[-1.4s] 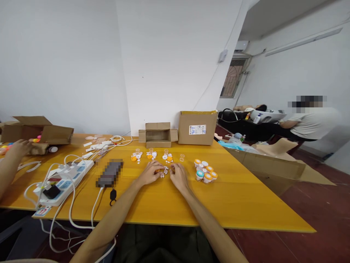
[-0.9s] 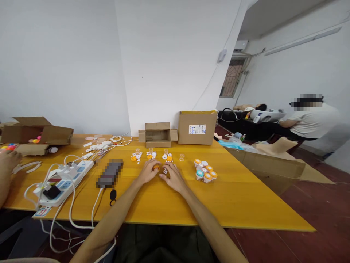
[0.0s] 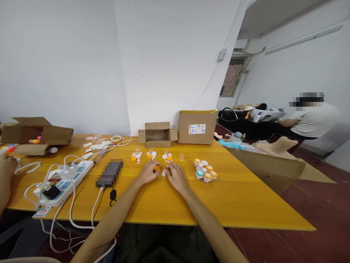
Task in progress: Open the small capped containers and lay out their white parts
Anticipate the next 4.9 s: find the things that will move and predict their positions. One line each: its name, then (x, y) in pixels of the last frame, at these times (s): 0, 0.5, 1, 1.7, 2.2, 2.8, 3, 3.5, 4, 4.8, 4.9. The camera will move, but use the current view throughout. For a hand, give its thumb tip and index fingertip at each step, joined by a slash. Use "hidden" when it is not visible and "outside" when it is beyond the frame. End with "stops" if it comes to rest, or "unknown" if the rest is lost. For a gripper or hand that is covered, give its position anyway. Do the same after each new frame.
left hand: (155, 172)/(161, 168) (155, 172)/(161, 169) (156, 171)/(160, 168) (161, 172)/(162, 169) (161, 172)/(163, 168) (154, 165)/(156, 163) (153, 168)/(156, 167) (159, 173)/(161, 171) stops

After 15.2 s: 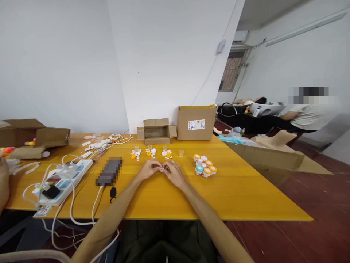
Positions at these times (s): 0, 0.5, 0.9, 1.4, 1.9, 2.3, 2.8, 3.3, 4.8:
left hand: (162, 168)/(163, 170) (162, 165)/(162, 169) (161, 165)/(163, 169) (159, 164)/(162, 167) (155, 163)/(158, 163) (159, 167)/(161, 164) (161, 169)/(161, 168) stops
right hand: (161, 170)/(160, 170) (166, 167)/(164, 167) (166, 167)/(164, 167) (169, 166)/(165, 163) (165, 168)/(160, 166) stops

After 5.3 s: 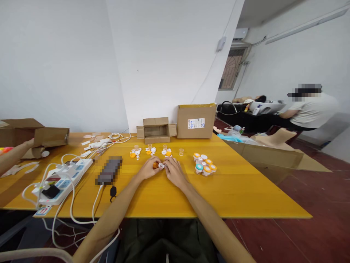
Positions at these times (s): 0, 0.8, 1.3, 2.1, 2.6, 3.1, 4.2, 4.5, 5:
left hand: (161, 167)/(161, 167) (159, 169)/(163, 165) (158, 169)/(162, 162) (158, 169)/(162, 160) (156, 163)/(159, 156) stops
right hand: (166, 167)/(160, 167) (165, 165)/(162, 162) (160, 170)/(157, 165) (160, 168)/(157, 165) (151, 174)/(153, 165) (154, 170)/(157, 168) (175, 158)/(176, 158) (175, 155)/(177, 154) (177, 151)/(179, 150)

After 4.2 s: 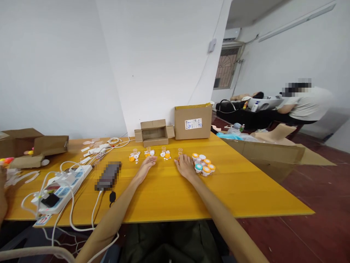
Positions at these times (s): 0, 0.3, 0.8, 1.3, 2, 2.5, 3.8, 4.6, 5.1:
cluster of small capped containers: (204, 164) (204, 164) (204, 164) (204, 164) (204, 164) (204, 164) (210, 167) (217, 171) (215, 171)
left hand: (155, 164)/(155, 159) (155, 164)/(155, 159) (156, 165)/(156, 160) (157, 165)/(157, 162) (158, 170)/(162, 167) (157, 171)/(163, 169) stops
right hand: (175, 160)/(176, 160) (175, 157)/(177, 155) (176, 152)/(178, 152) (173, 152)/(176, 150) (173, 153)/(177, 148) (175, 154)/(176, 148) (192, 159)/(191, 160) (195, 161)/(194, 163) (183, 158)/(183, 156)

